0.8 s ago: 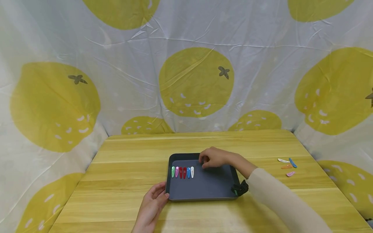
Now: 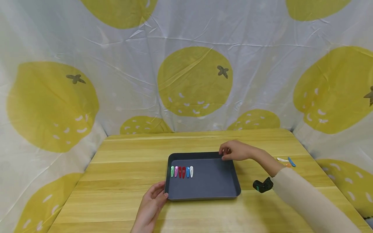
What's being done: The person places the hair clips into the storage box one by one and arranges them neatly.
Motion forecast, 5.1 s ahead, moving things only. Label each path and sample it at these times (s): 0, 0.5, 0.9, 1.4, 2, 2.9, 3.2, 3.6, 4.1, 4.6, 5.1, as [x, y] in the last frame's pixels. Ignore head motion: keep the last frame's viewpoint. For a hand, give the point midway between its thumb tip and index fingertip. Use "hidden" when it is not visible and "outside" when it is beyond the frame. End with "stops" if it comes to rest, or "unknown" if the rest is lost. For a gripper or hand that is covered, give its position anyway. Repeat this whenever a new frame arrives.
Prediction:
light pink hair clip: [289, 173] [289, 173] [289, 173] [289, 173] [289, 173] [291, 176] [282, 172] [271, 168] [261, 165] [255, 162] [237, 160]
right hand: [217, 157] [234, 154] [250, 153] [269, 160] [283, 174] [281, 173] [273, 169] [264, 165] [256, 161] [247, 157] [230, 156]

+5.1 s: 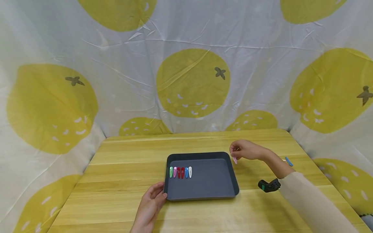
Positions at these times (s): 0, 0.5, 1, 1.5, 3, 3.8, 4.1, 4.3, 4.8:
light pink hair clip: [235, 160] [216, 160] [200, 167] [194, 171] stops
right hand: [228, 156] [209, 157] [194, 162] [189, 166] [191, 169] [202, 162] [209, 159] [213, 158] [224, 155]

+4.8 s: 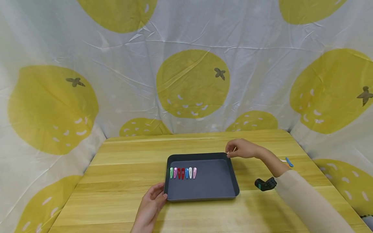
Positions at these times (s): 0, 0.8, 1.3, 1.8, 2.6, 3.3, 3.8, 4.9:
orange hair clip: [283, 166] [283, 166] [283, 166] [283, 166] [282, 164] [281, 164] [279, 161] [265, 155]
right hand: [224, 156] [244, 152] [260, 152] [275, 156] [282, 166] [282, 167] [279, 163] [264, 154]

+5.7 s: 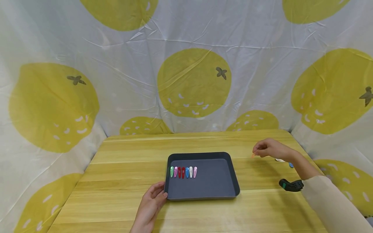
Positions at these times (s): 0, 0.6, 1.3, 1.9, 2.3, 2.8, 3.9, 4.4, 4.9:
orange hair clip: [253, 156] [241, 158] [222, 159] [207, 164] [201, 170] stops
right hand: [251, 153] [238, 156] [216, 153] [201, 159] [195, 166] [195, 170] [196, 170] [205, 165] [217, 160]

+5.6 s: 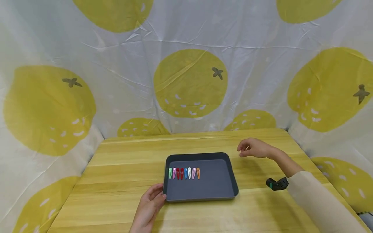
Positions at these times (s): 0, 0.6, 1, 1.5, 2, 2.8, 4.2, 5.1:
blue hair clip: [288, 162] [288, 162] [288, 162] [288, 162] [288, 160] [288, 158] [257, 155] [240, 156]
right hand: [236, 154] [252, 151] [263, 151] [282, 158] [286, 163] [287, 161] [254, 154] [235, 153]

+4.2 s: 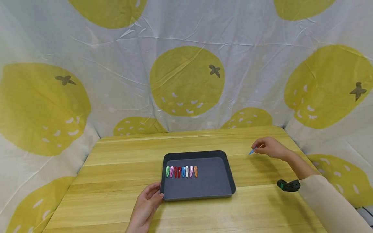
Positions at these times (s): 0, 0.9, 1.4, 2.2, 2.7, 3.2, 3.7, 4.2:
blue hair clip: [254, 151] [237, 152] [230, 151] [217, 155] [208, 159] [202, 167] [199, 172] [200, 172]
right hand: [250, 150] [233, 149] [224, 148] [210, 152] [202, 156] [198, 165] [195, 169] [196, 168]

